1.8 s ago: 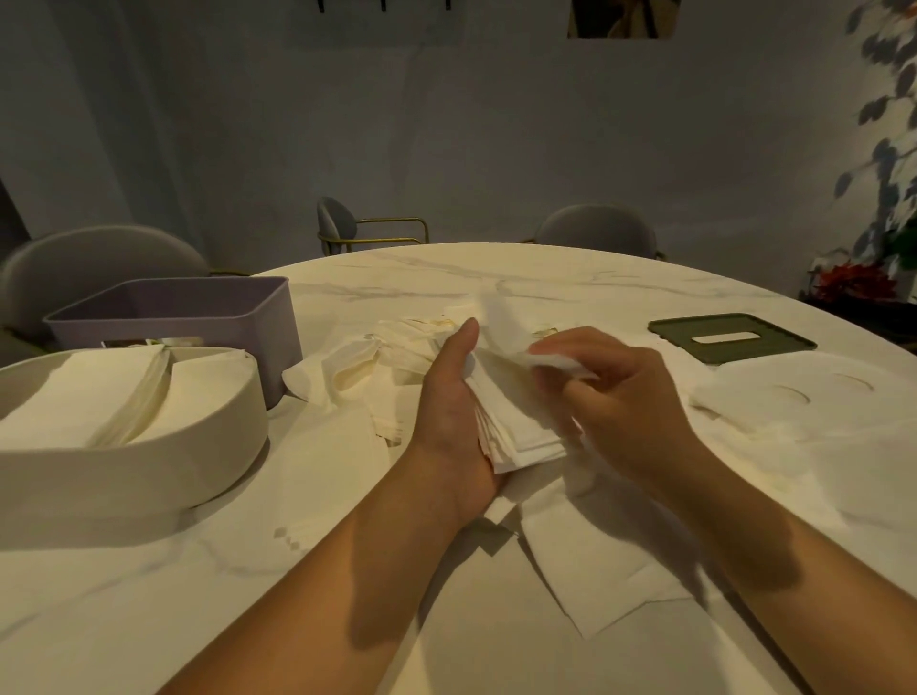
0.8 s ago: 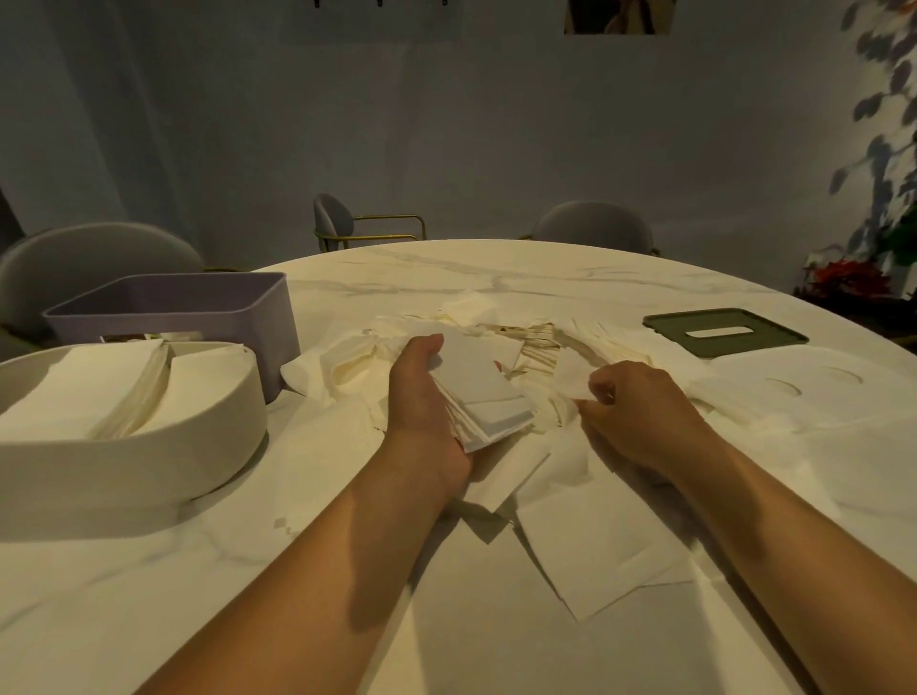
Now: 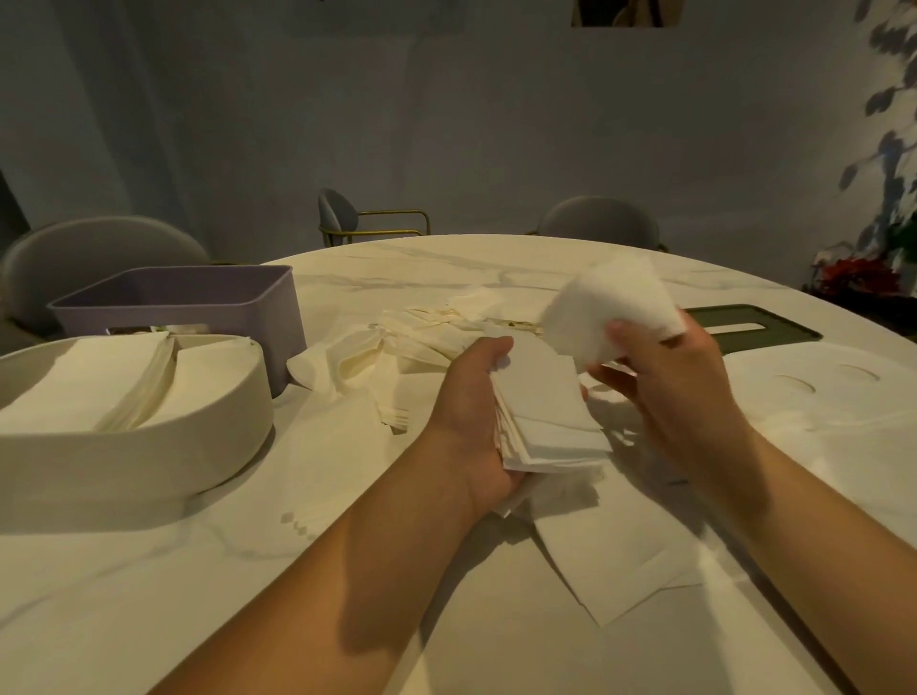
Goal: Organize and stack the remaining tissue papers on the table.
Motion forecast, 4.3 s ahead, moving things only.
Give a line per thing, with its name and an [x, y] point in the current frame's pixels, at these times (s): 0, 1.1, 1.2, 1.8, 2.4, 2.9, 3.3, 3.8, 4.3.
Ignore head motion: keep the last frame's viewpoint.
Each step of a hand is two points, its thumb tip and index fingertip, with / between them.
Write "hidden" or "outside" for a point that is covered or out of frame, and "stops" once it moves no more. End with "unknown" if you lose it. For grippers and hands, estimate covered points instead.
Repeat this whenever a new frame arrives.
thick stack of white folded tissues: [546, 408] [492, 387] [494, 388] [494, 384] [529, 416] [505, 387] [478, 392] [460, 422] [450, 518]
white folded tissue: [610, 307] [478, 345] [480, 347] [480, 349] hidden hidden hidden hidden hidden
white folded tissue: hidden [573, 408] [574, 408] [610, 372] [528, 351] [495, 357] hidden hidden hidden
left hand: [519, 337]/[562, 356] [471, 336]/[502, 334] [475, 337]/[500, 339] [464, 325]/[495, 331] [500, 333]/[554, 335] [505, 331]/[524, 335] [462, 366]/[466, 359] [446, 431]/[385, 386] [440, 546]/[349, 405]
right hand: [605, 316]/[620, 294] [582, 405]/[556, 385] [575, 404]/[560, 398] [646, 350]/[652, 340] [530, 361]/[519, 349] [522, 390]/[480, 383] [573, 346]/[555, 326] [512, 446]/[538, 395] [491, 499]/[501, 420]

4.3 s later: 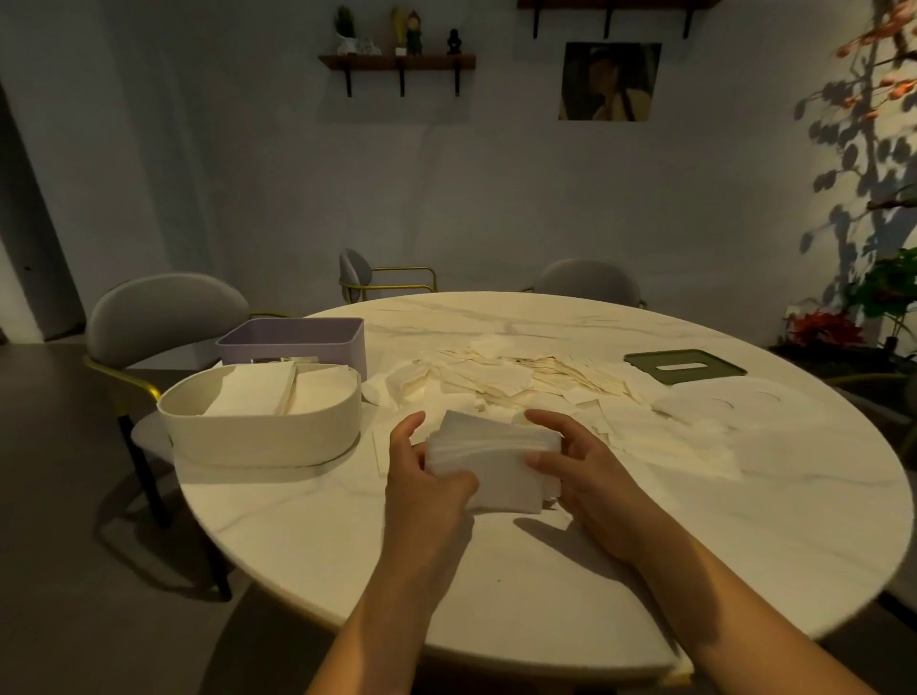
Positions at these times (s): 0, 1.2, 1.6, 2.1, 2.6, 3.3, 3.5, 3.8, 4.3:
thick stack of white folded tissues: [491, 464] [508, 463] [508, 465] [504, 465] [501, 465] [504, 464] [511, 460] [508, 472] [506, 474]
left hand: [487, 477]/[433, 400] [499, 463]/[459, 395] [462, 409]/[467, 405] [436, 424]/[460, 429] [488, 470]/[483, 429] [488, 477]/[460, 423] [491, 476]/[447, 393] [502, 483]/[465, 391] [486, 476]/[479, 433]
right hand: [514, 454]/[519, 410] [509, 448]/[536, 385] [514, 447]/[534, 390] [520, 446]/[532, 399] [520, 451]/[535, 400] [518, 476]/[532, 395] [535, 464]/[537, 392] [514, 466]/[528, 395] [519, 456]/[531, 401]

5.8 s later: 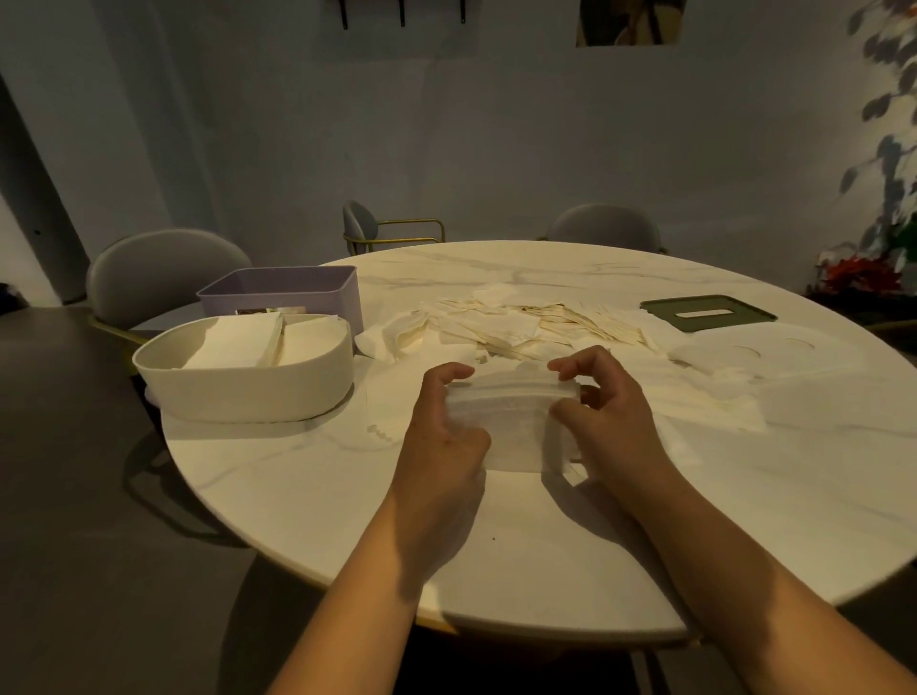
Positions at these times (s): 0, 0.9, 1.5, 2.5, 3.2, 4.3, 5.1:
left hand: [495, 430]/[486, 357] [487, 438]/[488, 375] [491, 437]/[489, 367] [498, 427]/[487, 366] [500, 432]/[488, 371] [503, 436]/[473, 343] [484, 413]/[459, 346]
right hand: [544, 396]/[558, 375] [558, 391]/[555, 391] [571, 384]/[571, 389] [552, 387]/[562, 363] [554, 379]/[557, 375] [521, 421]/[542, 335] [521, 407]/[533, 338]

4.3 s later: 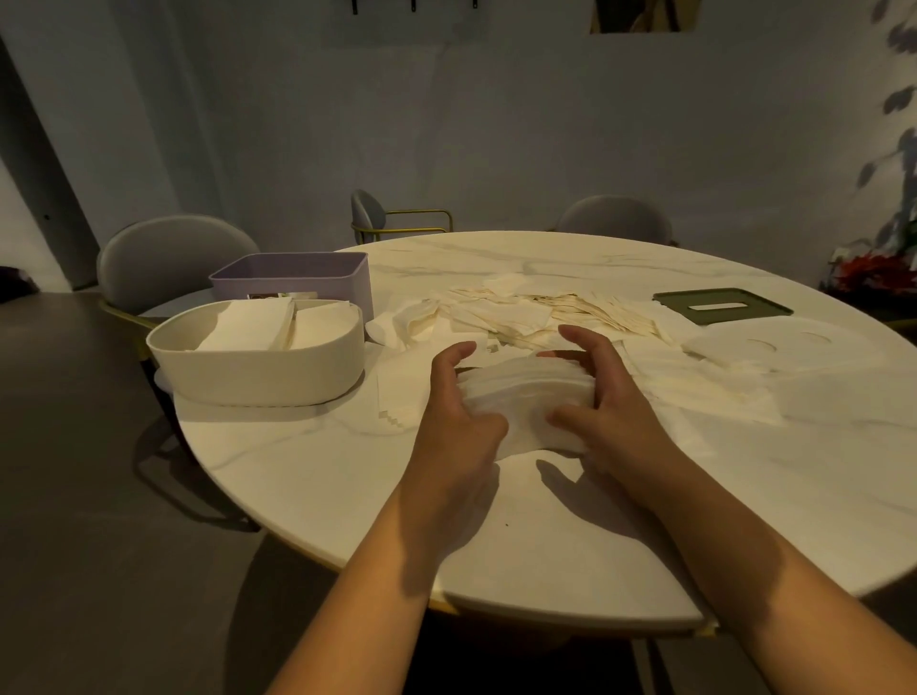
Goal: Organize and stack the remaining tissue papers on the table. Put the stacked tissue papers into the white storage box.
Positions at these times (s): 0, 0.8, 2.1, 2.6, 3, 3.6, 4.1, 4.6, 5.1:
thick stack of white folded tissues: [526, 406] [518, 406] [315, 279] [319, 314] [320, 328] [298, 334] [295, 335] [305, 336] [297, 336]
left hand: [516, 423]/[488, 329] [498, 400]/[473, 332] [291, 264]/[294, 255] [299, 309]/[295, 274] [304, 332]/[314, 297] [251, 337]/[274, 316] [245, 338]/[283, 327] [244, 343]/[291, 329] [403, 296]/[440, 276]
right hand: [534, 408]/[557, 322] [535, 394]/[548, 325] [311, 280]/[323, 284] [313, 319]/[329, 299] [306, 341]/[332, 333] [301, 354]/[318, 324] [294, 352]/[315, 322] [302, 355]/[321, 331] [449, 326]/[445, 328]

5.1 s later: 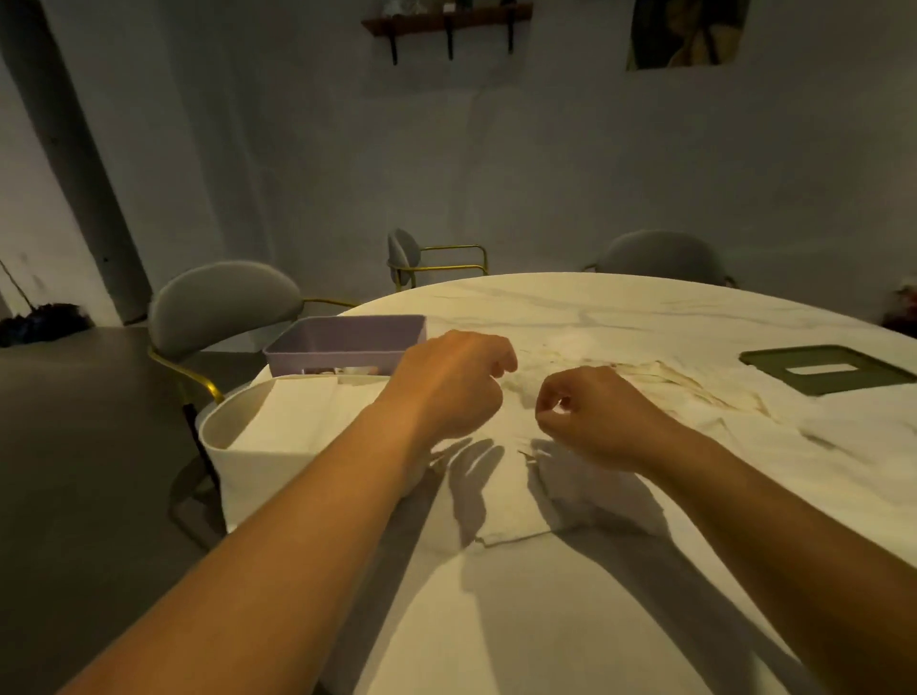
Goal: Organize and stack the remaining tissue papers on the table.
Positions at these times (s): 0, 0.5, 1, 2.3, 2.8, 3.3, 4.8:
loose bunch of white tissues: hidden [754, 454] [752, 446] [713, 392] [710, 399] [729, 402] [636, 402]
left hand: [478, 378]/[518, 353] [583, 430]/[600, 403] [572, 425]/[591, 407] [764, 449]/[704, 356] [746, 469]/[706, 357] [707, 408]/[735, 359] [567, 375]/[569, 386]
right hand: [529, 412]/[521, 410] [605, 462]/[594, 465] [723, 448]/[742, 409] [730, 360]/[700, 355] [710, 362]/[689, 368] [731, 383]/[711, 371] [701, 411]/[689, 398]

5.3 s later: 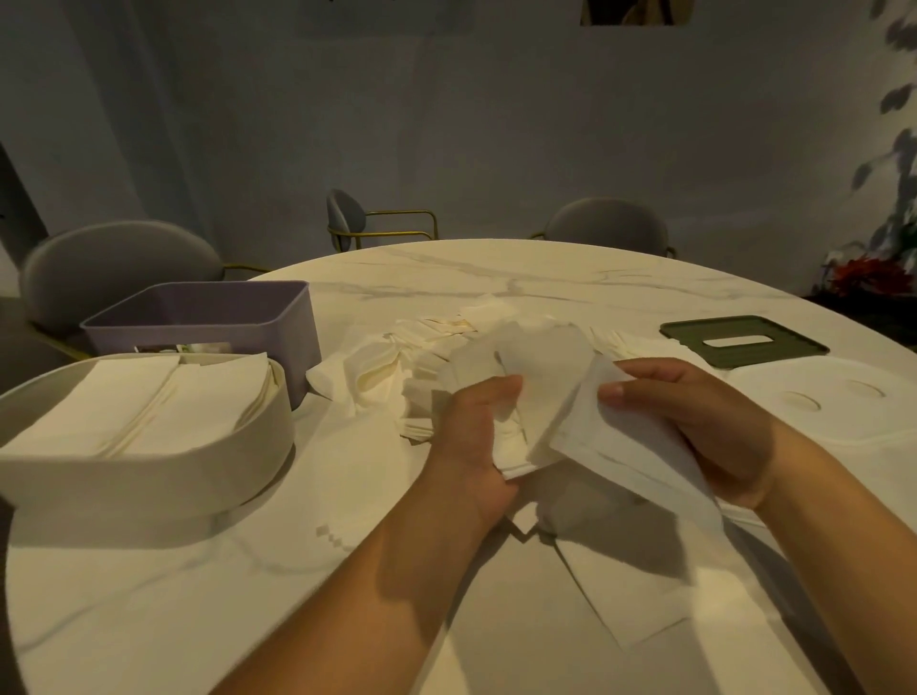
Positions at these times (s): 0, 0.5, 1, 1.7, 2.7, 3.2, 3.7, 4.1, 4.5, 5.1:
loose bunch of white tissues: [552, 398] [511, 391] [528, 395] [543, 395] [549, 437] [550, 431] [561, 423] [541, 417] [541, 413] [532, 412]
left hand: [538, 378]/[551, 361] [503, 379]/[497, 366] [498, 362]/[505, 372] [513, 398]/[508, 381] [545, 434]/[567, 402] [541, 433]/[561, 403] [542, 378]/[585, 387] [530, 405]/[550, 384] [536, 433]/[532, 367] [520, 425]/[508, 360]
right hand: [578, 416]/[569, 398] [561, 407]/[570, 355] [591, 360]/[586, 325] [627, 334]/[563, 300] [580, 420]/[574, 397] [581, 402]/[576, 375] [594, 343]/[603, 304] [587, 385]/[581, 346] [588, 386]/[581, 380] [583, 392]/[573, 391]

